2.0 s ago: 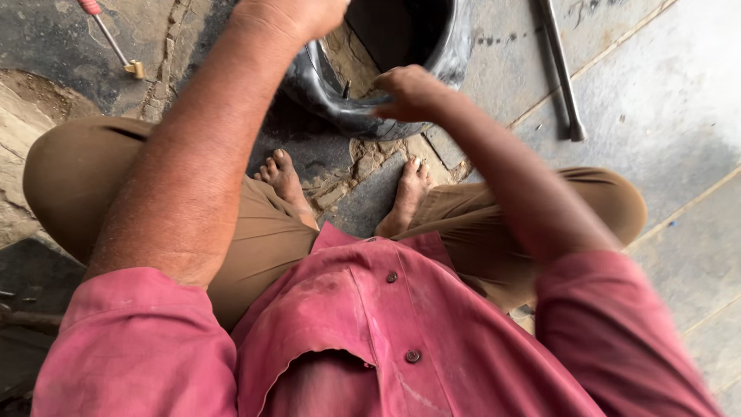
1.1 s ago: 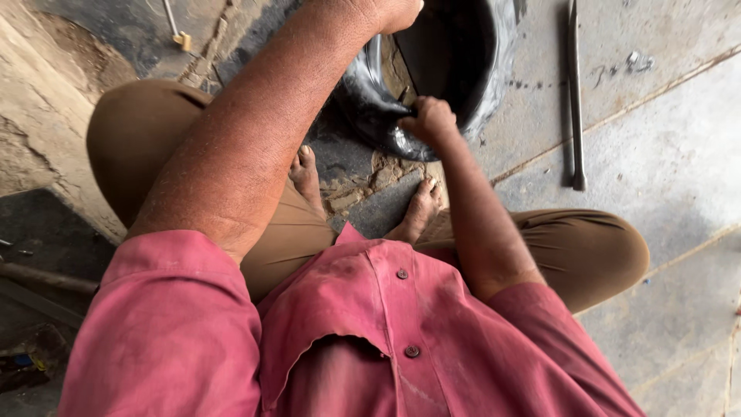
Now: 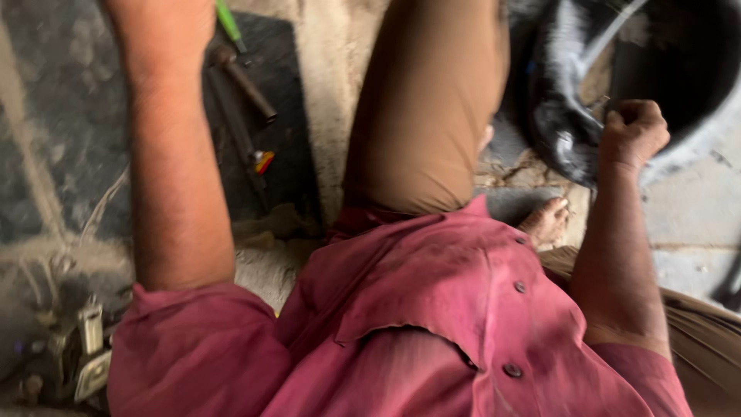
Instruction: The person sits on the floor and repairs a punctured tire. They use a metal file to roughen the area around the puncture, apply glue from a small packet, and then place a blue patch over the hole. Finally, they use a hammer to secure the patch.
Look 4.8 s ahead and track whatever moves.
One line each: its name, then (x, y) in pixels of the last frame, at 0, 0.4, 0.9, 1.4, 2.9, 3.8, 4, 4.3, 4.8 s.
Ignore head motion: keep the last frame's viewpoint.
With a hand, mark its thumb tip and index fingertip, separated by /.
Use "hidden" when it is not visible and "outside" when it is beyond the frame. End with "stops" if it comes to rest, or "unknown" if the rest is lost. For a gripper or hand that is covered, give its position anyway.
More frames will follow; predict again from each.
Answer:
black rubber inner tube: (643, 70) (644, 64) (654, 44) (671, 84) (675, 83) (664, 79) stops
green-handled valve tool: (229, 25) (229, 25) (229, 25) outside (648, 142) (687, 120) (687, 119) (690, 119) (694, 113)
right hand: (620, 121)/(623, 109) (594, 104)/(591, 116) (588, 96)/(584, 107) (573, 118)/(579, 117) (610, 148)/(612, 145) (651, 118)/(640, 121) (652, 118)/(642, 121) (654, 120)/(648, 122) (666, 109)/(672, 110)

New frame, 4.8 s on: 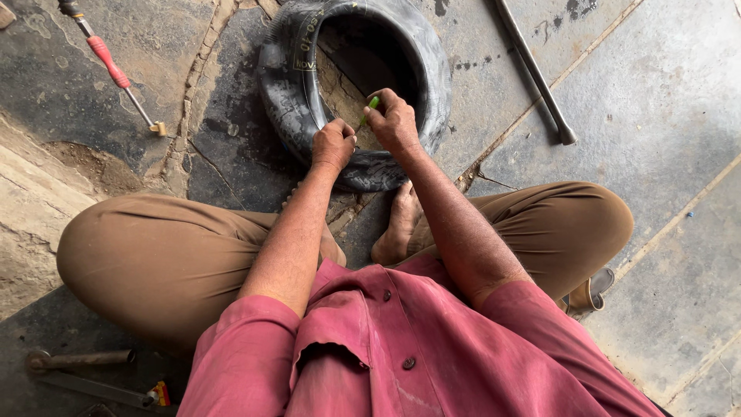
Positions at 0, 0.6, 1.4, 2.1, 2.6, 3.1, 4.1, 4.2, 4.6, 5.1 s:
green-handled valve tool: (369, 109) (367, 110) (364, 121) (361, 126) (357, 134) (356, 136) (353, 139) (361, 127) (358, 129) (356, 136)
right hand: (366, 108)/(371, 103) (362, 110)/(369, 104) (352, 121)/(363, 113) (356, 121)/(363, 113) (356, 121)/(363, 118) (354, 126)/(372, 124) (352, 130)/(367, 126) stops

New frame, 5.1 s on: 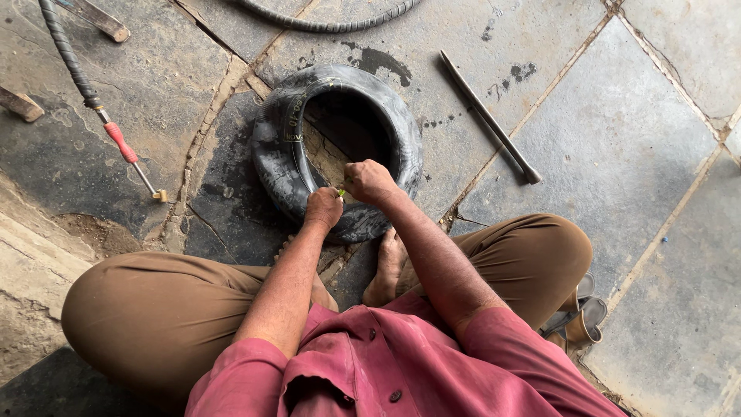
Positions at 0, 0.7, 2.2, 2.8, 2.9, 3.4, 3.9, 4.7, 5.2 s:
black rubber inner tube: (338, 152) (335, 150) (326, 169) (326, 169) (326, 169) (326, 169) (333, 159) stops
green-handled valve tool: (343, 190) (331, 171) outside hidden hidden hidden hidden hidden hidden
air hose with red-handled nozzle: (120, 142) (120, 142) hidden (126, 172) (139, 161) (310, 99) (383, 197) (334, 182) (317, 182)
left hand: (339, 197)/(340, 197) (332, 179)/(330, 185) (96, 122)/(104, 134) (141, 154)/(132, 158) (152, 146)/(148, 153) (318, 102)/(311, 99) (330, 188)/(318, 189) (335, 214)/(328, 208) (335, 212)/(328, 210)
right hand: (342, 183)/(350, 180) (335, 162)/(347, 155) outside (297, 399)/(269, 357) (299, 330)/(285, 292) (388, 126)/(392, 97) (382, 131)/(384, 135) (337, 141)/(349, 159) (318, 147)/(329, 165)

